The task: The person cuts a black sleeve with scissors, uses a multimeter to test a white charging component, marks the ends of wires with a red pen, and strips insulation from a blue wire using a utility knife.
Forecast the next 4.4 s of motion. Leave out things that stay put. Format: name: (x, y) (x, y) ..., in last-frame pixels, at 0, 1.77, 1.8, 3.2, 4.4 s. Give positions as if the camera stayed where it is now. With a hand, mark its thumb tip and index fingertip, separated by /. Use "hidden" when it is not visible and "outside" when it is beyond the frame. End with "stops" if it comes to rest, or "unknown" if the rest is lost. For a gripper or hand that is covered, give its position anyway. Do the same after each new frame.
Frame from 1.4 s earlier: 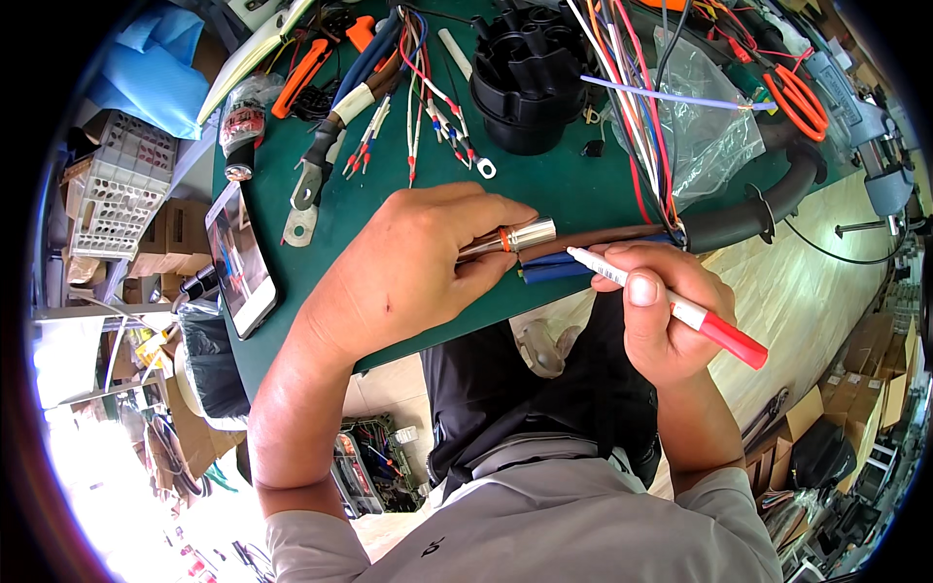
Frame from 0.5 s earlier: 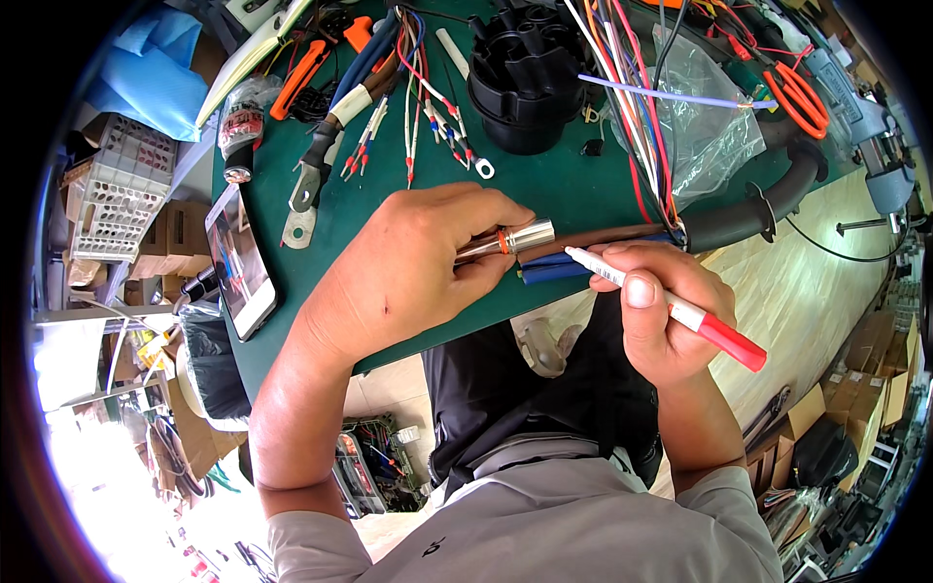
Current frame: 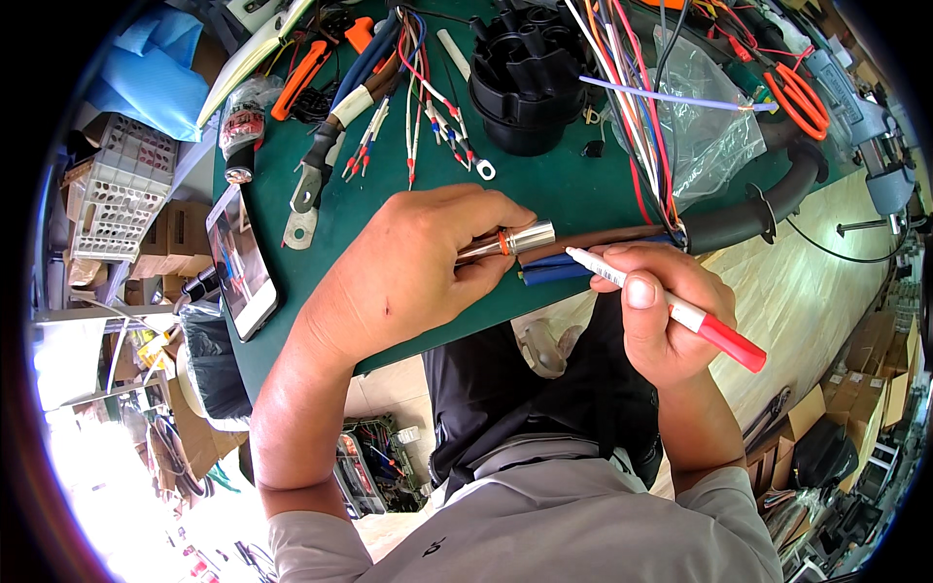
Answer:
red and white marker pen: (669, 303) (692, 312) (696, 319) (706, 368) (714, 425)
small red pen cap: hidden hidden hidden (549, 334) (607, 423)
silver metal contact pin: (510, 240) (489, 234) (471, 228) (361, 220) (361, 220)
left hand: (490, 255)/(519, 218) (468, 252)/(491, 208) (455, 254)/(476, 206) (531, 347)/(534, 328) (602, 429)/(608, 423)
right hand: (616, 270)/(613, 255) (662, 283)/(642, 263) (670, 290)/(649, 267) (687, 357)/(655, 341) (684, 421)/(656, 408)

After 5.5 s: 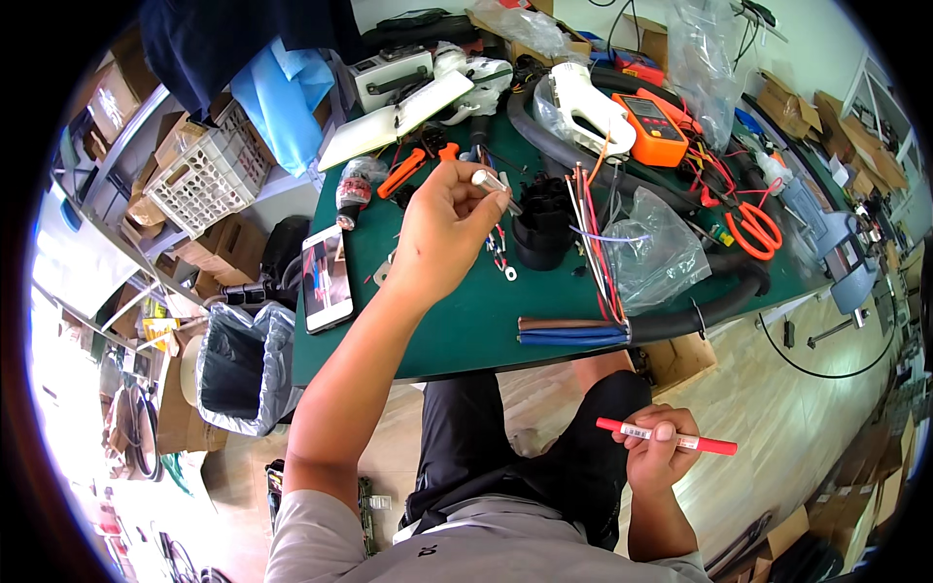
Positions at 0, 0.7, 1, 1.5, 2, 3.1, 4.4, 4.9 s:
red and white marker pen: (669, 437) (667, 447) (665, 449) (664, 449) (653, 438) (610, 404) (589, 381) (583, 382)
small red pen cap: (608, 424) (608, 433) (606, 434) (606, 430) (593, 416) (599, 346) (595, 326) (590, 326)
silver metal contact pin: (496, 191) (517, 197) (515, 203) (519, 216) stops
left hand: (503, 194)/(489, 186) (523, 208)/(512, 193) (519, 215)/(509, 198) (499, 234)/(478, 199) (530, 351)/(531, 311) (527, 331)/(538, 310) (516, 364)/(519, 338) (513, 380)/(512, 344)
right hand: (662, 422)/(644, 424) (657, 433)/(642, 436) (655, 434)/(640, 435) (657, 434)/(640, 433) (640, 426)/(629, 419) (586, 404)/(598, 363) (579, 379)/(582, 360) (578, 378)/(577, 350)

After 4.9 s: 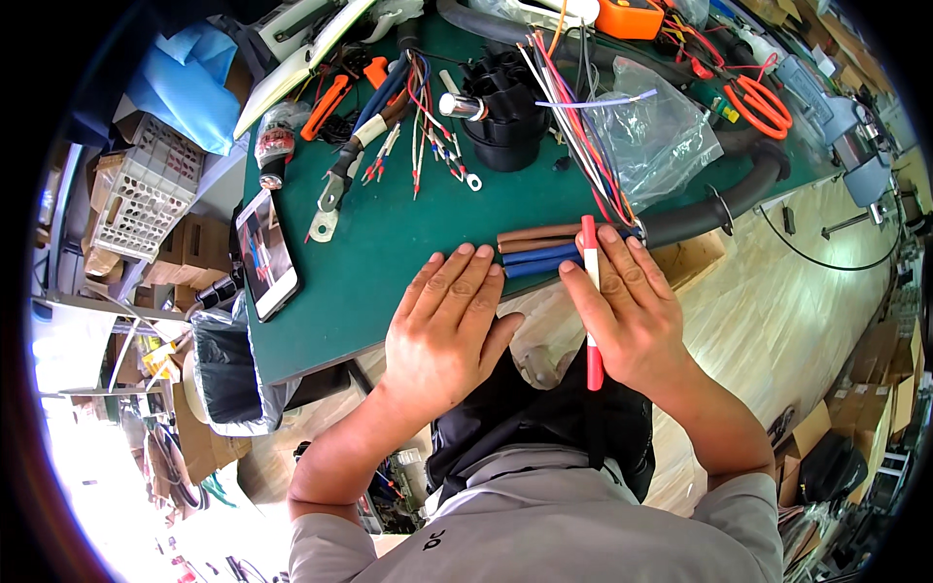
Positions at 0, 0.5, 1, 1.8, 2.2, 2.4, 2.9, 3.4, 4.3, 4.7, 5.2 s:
red and white marker pen: (592, 303) (576, 320) (567, 306) (569, 309) (569, 288) (564, 290) (626, 365) (753, 385) (631, 273) (627, 268) (625, 268)
small red pen cap: (589, 232) (566, 260) (559, 234) (564, 247) (567, 213) (563, 216) (561, 292) (542, 317) (513, 352) (523, 349) (523, 348)
left hand: (506, 314)/(495, 271) (506, 318)/(507, 276) (502, 323)/(503, 280) (495, 324)/(497, 251) (514, 317)/(515, 247) (513, 321)/(511, 251) (527, 341)/(511, 262) (511, 422)/(494, 428) (534, 348)/(487, 334) (546, 346)/(490, 336) (546, 346)/(490, 336)
right hand: (585, 299)/(577, 264) (561, 322)/(549, 294) (555, 305)/(545, 272) (555, 303)/(549, 282) (557, 282)/(553, 252) (548, 288)/(549, 255) (581, 383)/(581, 310) (789, 370)/(732, 385) (571, 256)/(578, 245) stops

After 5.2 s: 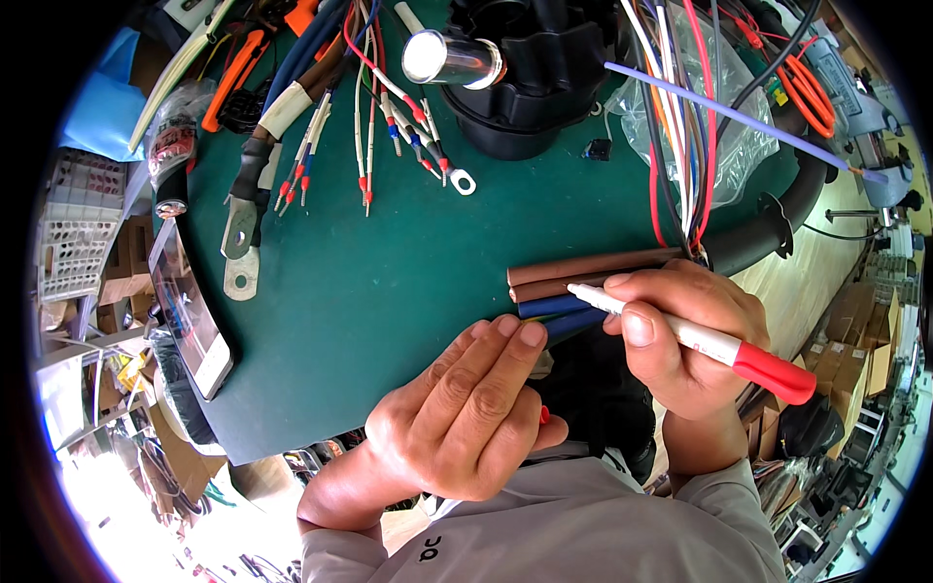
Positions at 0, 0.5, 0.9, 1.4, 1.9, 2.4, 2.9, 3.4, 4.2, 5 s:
red and white marker pen: (694, 337) (693, 337) (707, 335) (704, 337) (712, 338) (711, 343) (709, 347) (725, 397) (721, 501) (743, 478)
small red pen cap: (544, 415) (544, 415) (544, 415) (544, 417) (543, 417) (542, 426) (542, 422) (548, 447) (605, 525) (652, 517)
left hand: (574, 415)/(498, 396) (575, 414)/(494, 396) (575, 414)/(494, 396) (573, 420)/(497, 393) (573, 423)/(498, 391) (562, 427)/(501, 398) (566, 424)/(499, 396) (569, 410)/(527, 375) (605, 469)/(588, 455) (640, 482)/(617, 469)
right hand: (606, 304)/(618, 286) (604, 304)/(617, 285) (626, 306)/(631, 290) (616, 306)/(627, 292) (624, 313)/(633, 305) (621, 319)/(631, 311) (622, 328)/(630, 320) (690, 384)/(656, 370) (658, 478)/(646, 463) (661, 480)/(669, 457)

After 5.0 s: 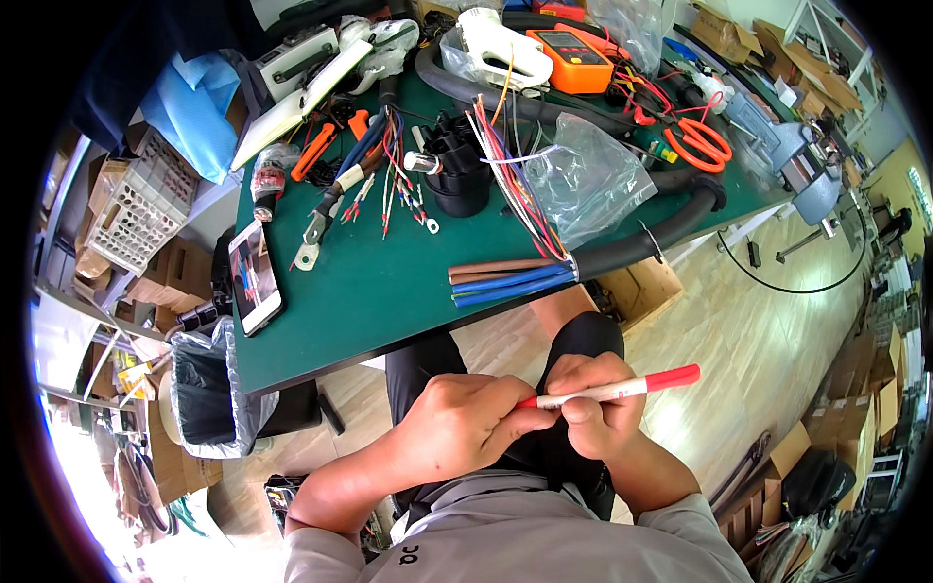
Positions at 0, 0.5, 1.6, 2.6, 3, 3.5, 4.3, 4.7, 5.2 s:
red and white marker pen: (615, 389) (585, 382) (394, 275) (394, 268) (388, 273) stops
small red pen cap: (528, 402) (499, 398) (349, 309) (348, 305) (346, 308) stops
thick black cable with exposed colored wires: (599, 259) (599, 259) (623, 250) (788, 153) (829, 120) (846, 67) (854, 127) (844, 143) (827, 136)
left hand: (546, 425)/(525, 410) (521, 416)/(503, 402) (358, 312)/(343, 295) (351, 304)/(339, 293) (387, 312)/(376, 293) (833, 125)/(792, 74) (840, 158)/(815, 147) (827, 182)/(803, 166) (818, 177)/(782, 145)
right hand: (553, 407)/(555, 385) (557, 426)/(552, 356) (562, 292)/(574, 241) (797, 91)/(781, 84) unknown

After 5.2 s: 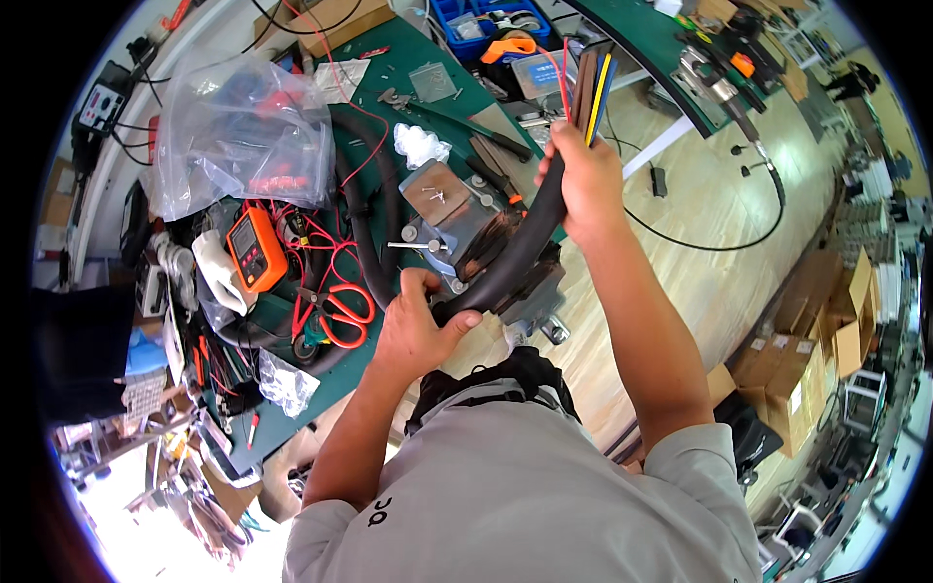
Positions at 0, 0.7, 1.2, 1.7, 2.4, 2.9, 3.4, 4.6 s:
thick black cable with exposed colored wires: (539, 222) (545, 217) (546, 216) (537, 219) (257, 439) (294, 436) (299, 431) (305, 422)
left hand: (481, 322)/(429, 285) (484, 294)/(431, 264) (486, 294)/(435, 265) (488, 305)/(422, 253) (324, 417)/(300, 398) (330, 448)/(327, 432) (283, 484)/(284, 474) (256, 429)/(236, 419)
right hand: (557, 125)/(554, 142) (568, 144)/(559, 154) (570, 140)/(561, 148) (555, 107)/(544, 118) (252, 483)/(247, 456) (290, 464)/(289, 436) (301, 445)/(298, 423) (298, 417)/(294, 408)

